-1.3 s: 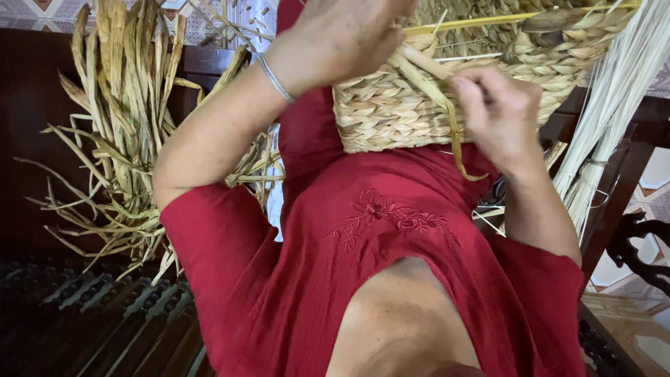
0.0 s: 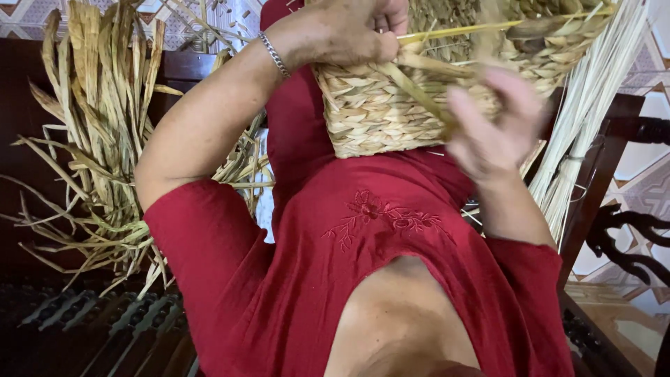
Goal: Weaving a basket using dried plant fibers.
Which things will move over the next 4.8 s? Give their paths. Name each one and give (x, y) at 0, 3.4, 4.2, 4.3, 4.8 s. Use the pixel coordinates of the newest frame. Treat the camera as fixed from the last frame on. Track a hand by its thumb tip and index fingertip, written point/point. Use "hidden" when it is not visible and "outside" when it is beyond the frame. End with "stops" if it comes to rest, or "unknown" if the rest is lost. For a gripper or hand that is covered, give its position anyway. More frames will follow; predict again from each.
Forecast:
woven fiber basket: (445, 73) (442, 73) (435, 77) (431, 80) (425, 84)
long dried fiber strand: (424, 99) (466, 9) (471, 61) (486, 65) (535, 84)
left hand: (392, 51)/(391, 46) (437, 12)/(430, 9) (405, 50)/(406, 27) (386, 54)/(393, 32) (382, 57)/(389, 35)
right hand: (454, 101)/(455, 89) (404, 79)/(406, 76) (455, 84)/(476, 80) (467, 88)/(484, 86) (548, 125)/(558, 124)

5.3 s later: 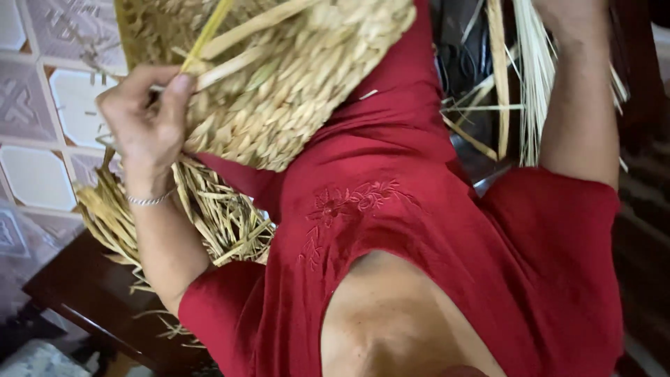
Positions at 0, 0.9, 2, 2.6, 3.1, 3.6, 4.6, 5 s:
woven fiber basket: (272, 68) (264, 78) (241, 84) (232, 86) (240, 85) (240, 86) (237, 70) (238, 72)
black-handled scissors: (473, 47) (447, 51) (317, 59) (273, 47) (291, 52) (372, 18) (437, 50) (438, 53)
left hand: (179, 74)/(183, 71) (173, 79)/(172, 67) (175, 144)/(140, 137) (178, 138)/(139, 132) (179, 136)/(141, 128) (171, 140)/(139, 130) outside outside
right hand: outside/(525, 2) (440, 77)/(466, 50) (336, 105)/(324, 24) (313, 79)/(279, 7) (312, 86)/(298, 8) (370, 67)/outside (439, 84)/(455, 50) (435, 88)/(451, 53)

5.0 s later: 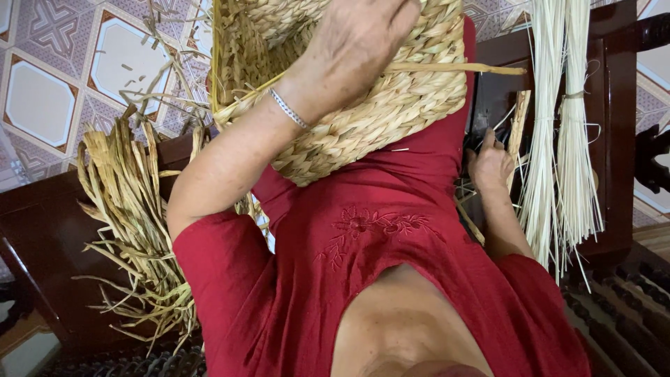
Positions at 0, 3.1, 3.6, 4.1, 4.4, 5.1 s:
long dried fiber strand: (445, 67) (445, 67) (445, 67) (374, 55) (359, 48) (326, 184)
right hand: (469, 153)/(493, 128) (417, 7)/outside (424, 7)/outside (384, 49)/(389, 49) (374, 52)/(385, 58) (316, 106)/(322, 93)

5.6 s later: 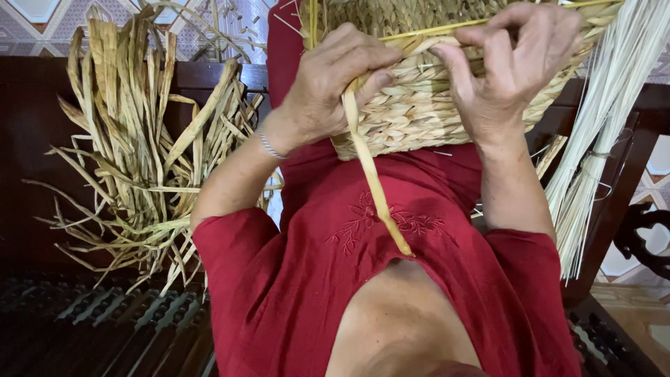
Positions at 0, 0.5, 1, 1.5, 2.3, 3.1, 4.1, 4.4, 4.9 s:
woven fiber basket: (445, 71) (450, 71) (459, 65) (466, 69) stops
long dried fiber strand: (366, 162) (366, 156) (366, 156) (352, 174) (354, 178) (351, 172) (349, 157) stops
short dried fiber strand: (434, 43) (437, 29) (420, 31) (423, 36) (418, 59) (422, 60) (428, 55) (421, 58) hidden
left hand: (391, 76)/(396, 54) (420, 12)/(411, 11) (410, 18)/(412, 22) (409, 26)/(425, 29) (402, 65)/(405, 60) (406, 78)/(405, 61) (415, 65)/(410, 56) (409, 63)/(406, 58) (402, 87)/(421, 30)
right hand: (428, 36)/(469, 40) (438, 56)/(438, 33) (429, 68)/(430, 45) (426, 87)/(413, 74) (426, 98)/(406, 74) (425, 100)/(406, 74) (416, 72)/(424, 67) (408, 69)/(423, 66) (438, 78)/(444, 81)

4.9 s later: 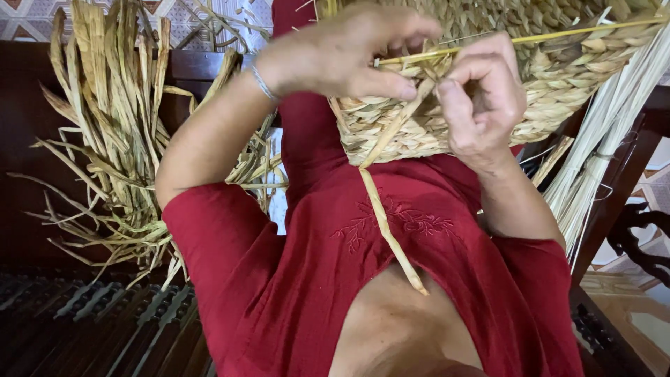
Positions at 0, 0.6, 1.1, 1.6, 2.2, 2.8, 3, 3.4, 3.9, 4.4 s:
woven fiber basket: (479, 71) (479, 74) (475, 80) (477, 87) (472, 87) (477, 83) (478, 84) (473, 88) (477, 92) (478, 91)
long dried fiber strand: (363, 170) (363, 170) (382, 197) (420, 55) (414, 70) (425, 64) (422, 66) (419, 71) stops
left hand: (412, 90)/(435, 31) (418, 90)/(427, 59) (398, 87)/(386, 86) (405, 144)/(417, 141) outside (438, 238)/(445, 233) (427, 226)/(434, 222) (550, 294)/(568, 292) (460, 200)/(477, 197) (398, 103)/(408, 75)
right hand: (447, 80)/(453, 83) (448, 85)/(446, 78) (431, 74)/(433, 75) (442, 66)/(442, 61) (451, 65)/(452, 60) (452, 56)/(458, 51) (457, 63)/(460, 57) (452, 66)/(455, 59) (445, 70)/(446, 66) (442, 55)/(449, 48)

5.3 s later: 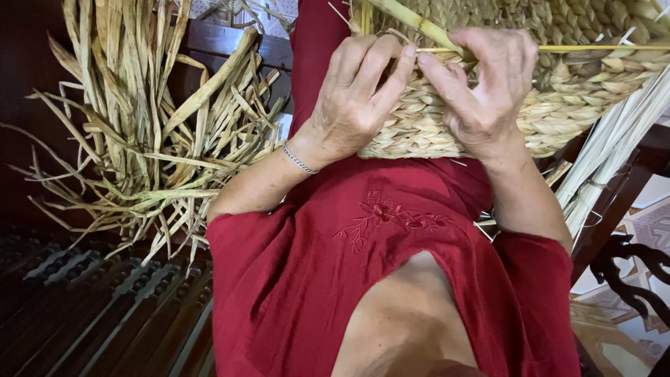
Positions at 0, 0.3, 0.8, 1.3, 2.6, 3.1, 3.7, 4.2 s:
woven fiber basket: (497, 71) (494, 72) (494, 70) (498, 69) (498, 74) (512, 74) stops
long dried fiber strand: (414, 21) (394, 19) (419, 25) (433, 34) (429, 21) (451, 17) (474, 13) (470, 16)
left hand: (394, 85)/(411, 46) (381, 73)/(400, 43) (391, 52)/(402, 39) (400, 54)/(413, 43) (382, 7)/outside unknown
right hand: (445, 64)/(421, 53) (445, 66)/(419, 53) (446, 54)/(422, 38) (447, 54)/(418, 47) (482, 50)/(478, 34) (473, 70)/(468, 48) (474, 79)/(466, 42) (471, 82)/(468, 45)

